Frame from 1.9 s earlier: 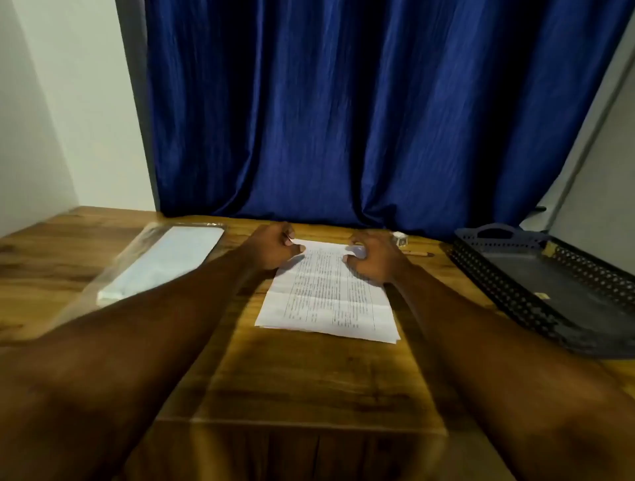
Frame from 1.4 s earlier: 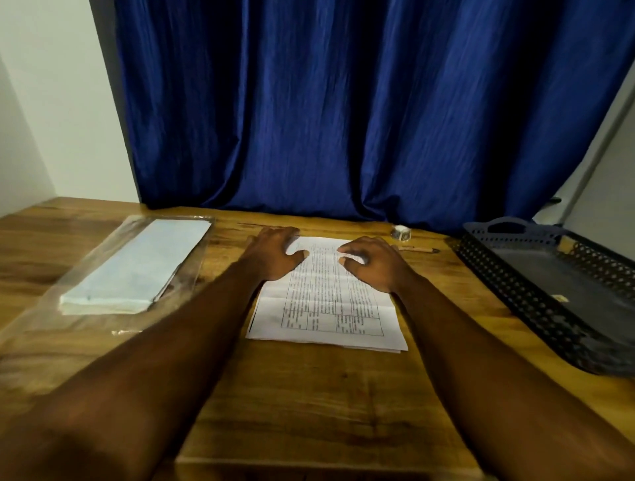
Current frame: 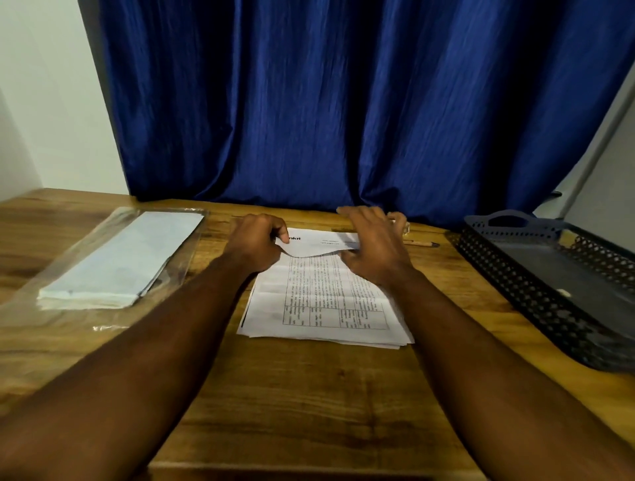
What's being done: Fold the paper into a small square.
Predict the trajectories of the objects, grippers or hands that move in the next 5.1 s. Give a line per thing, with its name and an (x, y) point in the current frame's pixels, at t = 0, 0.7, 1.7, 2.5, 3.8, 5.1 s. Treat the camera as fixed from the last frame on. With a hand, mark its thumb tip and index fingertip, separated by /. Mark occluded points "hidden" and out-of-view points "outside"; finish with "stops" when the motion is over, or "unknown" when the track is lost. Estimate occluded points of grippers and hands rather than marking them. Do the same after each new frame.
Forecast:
white printed sheet with a table of text: (325, 290) (322, 290) (331, 290) (329, 281) (315, 266) (328, 256)
left hand: (273, 253)/(286, 245) (304, 250)/(289, 246) (309, 252)/(296, 237) (309, 251)/(303, 232) (312, 256)/(302, 250) (307, 245)/(305, 243)
right hand: (342, 252)/(342, 211) (307, 255)/(306, 245) (333, 257)/(346, 247) (332, 259)/(336, 233) (322, 253)/(319, 238) (357, 243)/(351, 244)

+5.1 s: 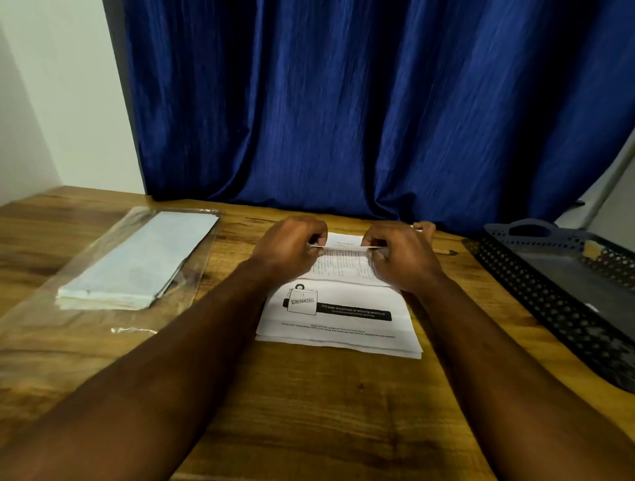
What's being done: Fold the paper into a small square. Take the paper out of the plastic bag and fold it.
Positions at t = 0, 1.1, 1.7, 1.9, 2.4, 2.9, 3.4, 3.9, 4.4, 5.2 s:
white printed sheet with a table of text: (344, 262) (345, 260) (346, 256) (348, 250) (343, 249) (339, 242) (339, 247) (325, 251) stops
white sheet with black banner and bag logo: (339, 305) (339, 305) (339, 305) (338, 299) (340, 299) (241, 382) stops
clear plastic bag of white envelopes: (139, 259) (139, 259) (139, 259) (139, 259) (139, 259) (139, 259) (139, 259) (139, 259) (161, 246) (180, 246)
left hand: (323, 250)/(321, 248) (322, 260)/(321, 259) (334, 266)/(328, 230) (330, 262)/(331, 234) (316, 258)/(313, 258) (323, 257)/(325, 240) (326, 255)/(309, 236) (278, 238)/(255, 212) (216, 265)/(196, 252) (156, 303)/(200, 265)
right hand: (373, 249)/(368, 250) (372, 259)/(364, 258) (355, 269)/(362, 239) (356, 267)/(368, 246) (376, 264)/(366, 260) (331, 259)/(333, 242) (357, 257)/(365, 241) (337, 251)/(342, 243) (258, 257)/(261, 241) (214, 258)/(209, 245)

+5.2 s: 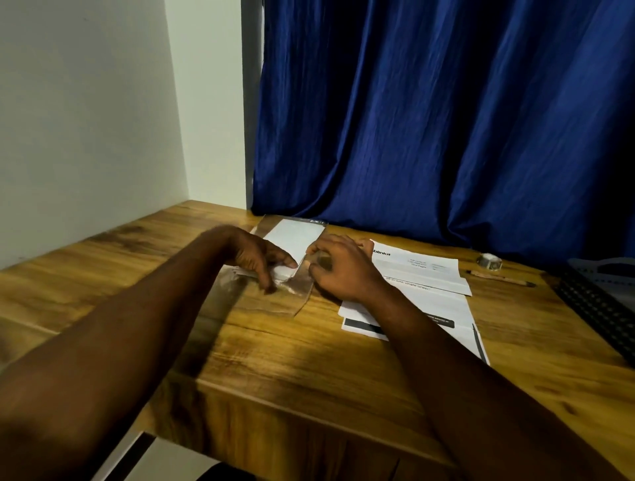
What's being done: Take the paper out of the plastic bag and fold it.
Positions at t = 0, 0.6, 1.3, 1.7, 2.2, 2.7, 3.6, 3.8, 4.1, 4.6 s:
white envelope with yellow strip: hidden hidden hidden hidden hidden hidden (282, 249) (290, 241) (317, 225) (370, 195)
left hand: (266, 294)/(295, 269) (278, 252)/(285, 250) (293, 236)/(294, 234) (287, 238)/(288, 235) (283, 239)/(287, 236) (286, 242)/(287, 239) (272, 243)/(275, 236) (272, 244)/(271, 235) (271, 252)/(274, 252) (274, 236)/(274, 244)
right hand: (311, 263)/(307, 253) (288, 275)/(284, 261) (284, 268)/(290, 258) (293, 270)/(287, 258) (294, 271)/(282, 237) (295, 269)/(280, 257) (297, 241)/(293, 242) (308, 219)/(306, 228) (365, 184)/(361, 200) (449, 183)/(441, 182)

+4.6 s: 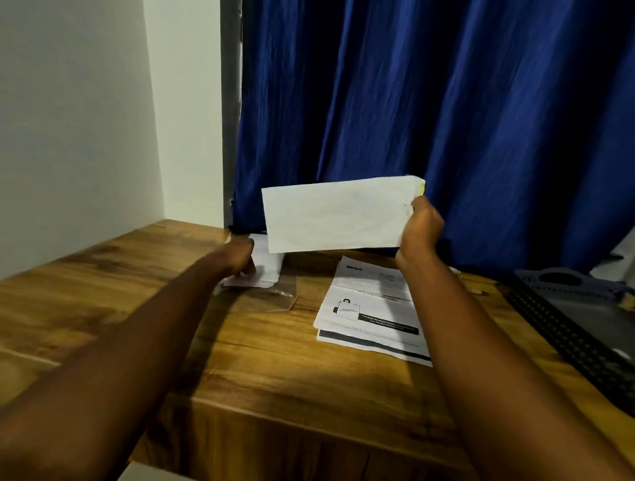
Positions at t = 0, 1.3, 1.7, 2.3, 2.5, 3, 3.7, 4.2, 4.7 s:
white printed sheet with a table of text: (379, 280) hidden hidden hidden hidden hidden hidden (403, 276) (400, 277)
clear plastic bag of white envelopes: (260, 267) (280, 254) stops
white envelope with yellow strip: (340, 215) (346, 267) (334, 275) (334, 275) (333, 278) (330, 278) (332, 276) (319, 277) (318, 276)
left hand: (251, 254)/(251, 262) (390, 293)/(379, 237) (374, 296)/(371, 244) (377, 299)/(385, 248) (375, 304)/(386, 250) (371, 302)/(378, 247) (388, 296)/(384, 243) (373, 295)/(370, 241) (374, 295)/(367, 242)
right hand: (408, 204)/(401, 204) (396, 268)/(390, 262) (388, 268)/(388, 263) (383, 277)/(380, 265) (385, 283)/(382, 272) (386, 280)/(390, 265) (375, 286)/(379, 266) (379, 294)/(388, 274) (384, 302)/(391, 276)

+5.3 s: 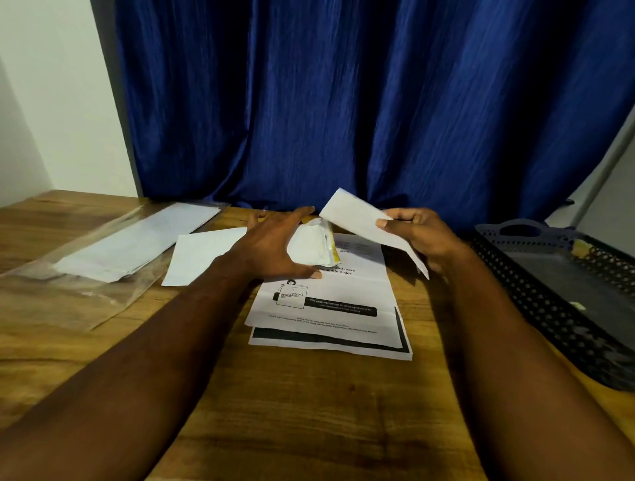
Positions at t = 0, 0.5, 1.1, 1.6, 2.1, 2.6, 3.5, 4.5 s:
white printed sheet with a table of text: (373, 223) (365, 250) (354, 253) (350, 246) hidden hidden hidden hidden
white envelope with yellow strip: (251, 252) (250, 252) (253, 250) (257, 247) (260, 248) (265, 248) (263, 266) (259, 267)
left hand: (321, 270)/(310, 205) (321, 271)/(312, 207) (326, 265)/(316, 211) (328, 264)/(317, 208) (331, 264)/(319, 209) (334, 267)/(321, 208) (335, 267)/(338, 234) (340, 263)/(332, 247)
right hand: (378, 227)/(374, 219) (367, 249)/(366, 240) (371, 255)/(367, 246) (366, 232)/(367, 233) (336, 237)/(336, 221) (347, 230)/(363, 218) (335, 264)/(342, 230) (336, 263)/(343, 254)

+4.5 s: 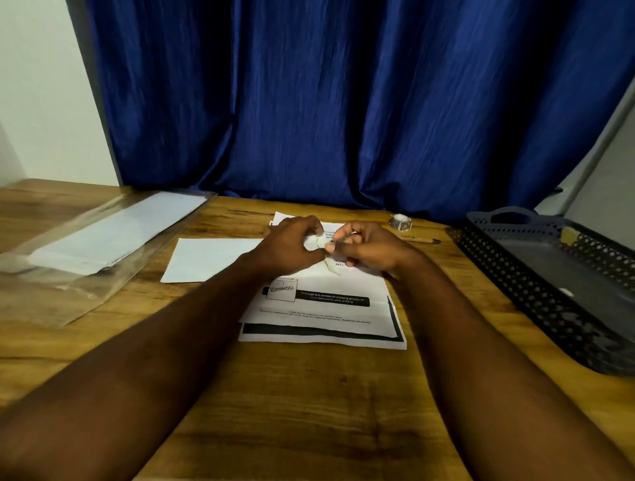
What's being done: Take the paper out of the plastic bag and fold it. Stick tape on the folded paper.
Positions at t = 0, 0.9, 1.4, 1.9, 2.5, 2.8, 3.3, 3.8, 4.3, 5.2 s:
white envelope with yellow strip: (248, 257) (247, 256) (242, 257) (250, 219) (280, 255) stops
small roll of tape: (400, 221) (400, 221) (400, 221) (400, 221) (400, 221) (400, 221) (400, 221) (395, 219) (338, 214) (324, 214)
left hand: (331, 252)/(323, 236) (322, 235)/(317, 220) (317, 231)/(309, 238) (327, 197)/(332, 193) (359, 270)/(361, 264) (359, 266)/(354, 264) (349, 270)/(339, 245) (361, 248)/(344, 239) (333, 234)/(332, 198) (320, 223)/(317, 210)
right hand: (328, 252)/(334, 243) (327, 258)/(324, 255) (327, 257)/(321, 251) (333, 237)/(334, 239) (353, 248)/(350, 243) (348, 250)/(345, 247) (356, 247)/(355, 242) (391, 224)/(407, 220) (334, 216)/(333, 212) (354, 212)/(354, 198)

